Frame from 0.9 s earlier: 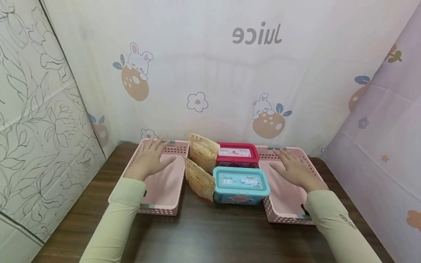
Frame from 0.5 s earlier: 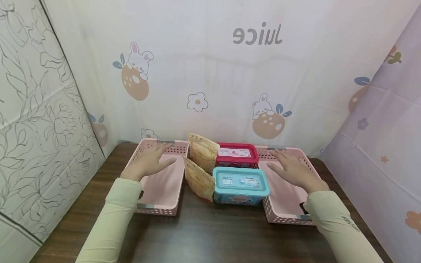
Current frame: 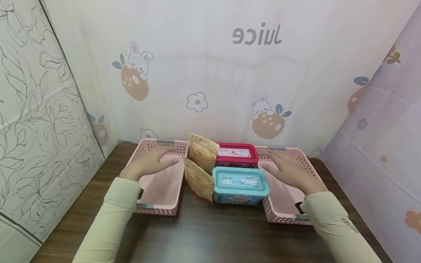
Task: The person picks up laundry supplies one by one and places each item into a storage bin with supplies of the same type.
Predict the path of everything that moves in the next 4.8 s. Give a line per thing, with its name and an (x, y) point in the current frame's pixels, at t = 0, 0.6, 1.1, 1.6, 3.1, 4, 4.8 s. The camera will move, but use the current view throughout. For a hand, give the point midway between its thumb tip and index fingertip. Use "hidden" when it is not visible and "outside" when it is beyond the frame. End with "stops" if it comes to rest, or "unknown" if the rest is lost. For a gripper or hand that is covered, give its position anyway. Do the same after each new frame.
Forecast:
yellow stand-up pouch with red base: (199, 180) (199, 180) (199, 180) (199, 180) (199, 180) (200, 174) (200, 168)
left hand: (181, 154) (186, 163) (189, 165) (190, 167) (193, 165) (194, 157) (194, 149)
right hand: (269, 159) (255, 167) (241, 177) (226, 184) (219, 189) (220, 180) (219, 172)

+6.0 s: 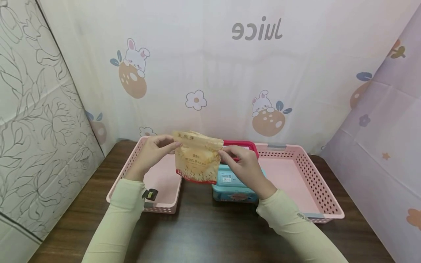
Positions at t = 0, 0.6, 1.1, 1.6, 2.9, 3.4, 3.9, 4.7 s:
yellow stand-up pouch with red base: (197, 157) (197, 156) (196, 154) (189, 152) (166, 144) (161, 143) (161, 146) (159, 150)
left hand: (185, 145) (183, 144) (182, 144) (175, 142) (152, 132) (145, 131) (146, 135) (144, 140)
right hand: (224, 155) (224, 150) (223, 146) (217, 142) (193, 135) (186, 136) (183, 141) (181, 146)

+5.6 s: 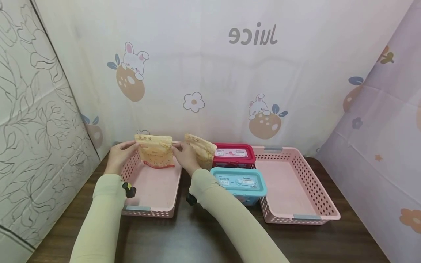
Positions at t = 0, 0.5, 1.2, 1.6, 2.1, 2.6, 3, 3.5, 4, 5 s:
left hand: (141, 142) (142, 142) (142, 145) (142, 145) (142, 147) (142, 148) (140, 147) (137, 143) (136, 140) (159, 140)
right hand: (177, 148) (177, 147) (177, 149) (176, 151) (175, 152) (176, 152) (176, 152) (180, 148) (182, 147) (202, 143)

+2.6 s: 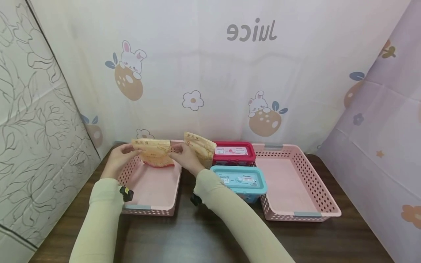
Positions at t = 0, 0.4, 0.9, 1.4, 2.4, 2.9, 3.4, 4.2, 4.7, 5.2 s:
left hand: (142, 147) (139, 146) (136, 143) (135, 140) (158, 139) (171, 141) (185, 143) (193, 143) (194, 140) (194, 139)
right hand: (175, 151) (176, 151) (179, 147) (181, 146) (201, 141) (213, 141) (224, 142) (224, 146) (221, 149) (220, 152)

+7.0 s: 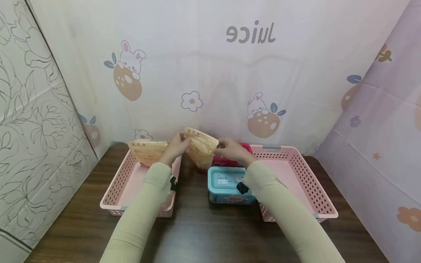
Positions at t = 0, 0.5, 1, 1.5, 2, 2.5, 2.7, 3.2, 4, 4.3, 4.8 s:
yellow stand-up pouch with red base: (201, 149) (201, 143) (201, 137) (204, 135) (202, 137) (191, 140) (187, 142) (175, 145) (150, 154) (147, 158) (145, 164)
left hand: (193, 136) (193, 128) (192, 122) (193, 120) (189, 122) (176, 128) (172, 130) (160, 134) (133, 145) (129, 149) (128, 154)
right hand: (220, 152) (220, 147) (221, 139) (226, 132) (228, 128) (217, 132) (213, 133) (201, 138) (176, 147) (172, 152) (169, 157)

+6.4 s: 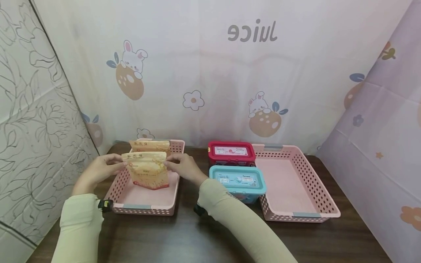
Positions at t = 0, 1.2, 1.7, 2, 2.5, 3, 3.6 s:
left hand: (131, 164) (132, 162) (132, 161) (130, 158) (128, 156) (132, 155) (144, 158)
right hand: (169, 164) (168, 164) (168, 163) (169, 161) (171, 156) (178, 156) (190, 161)

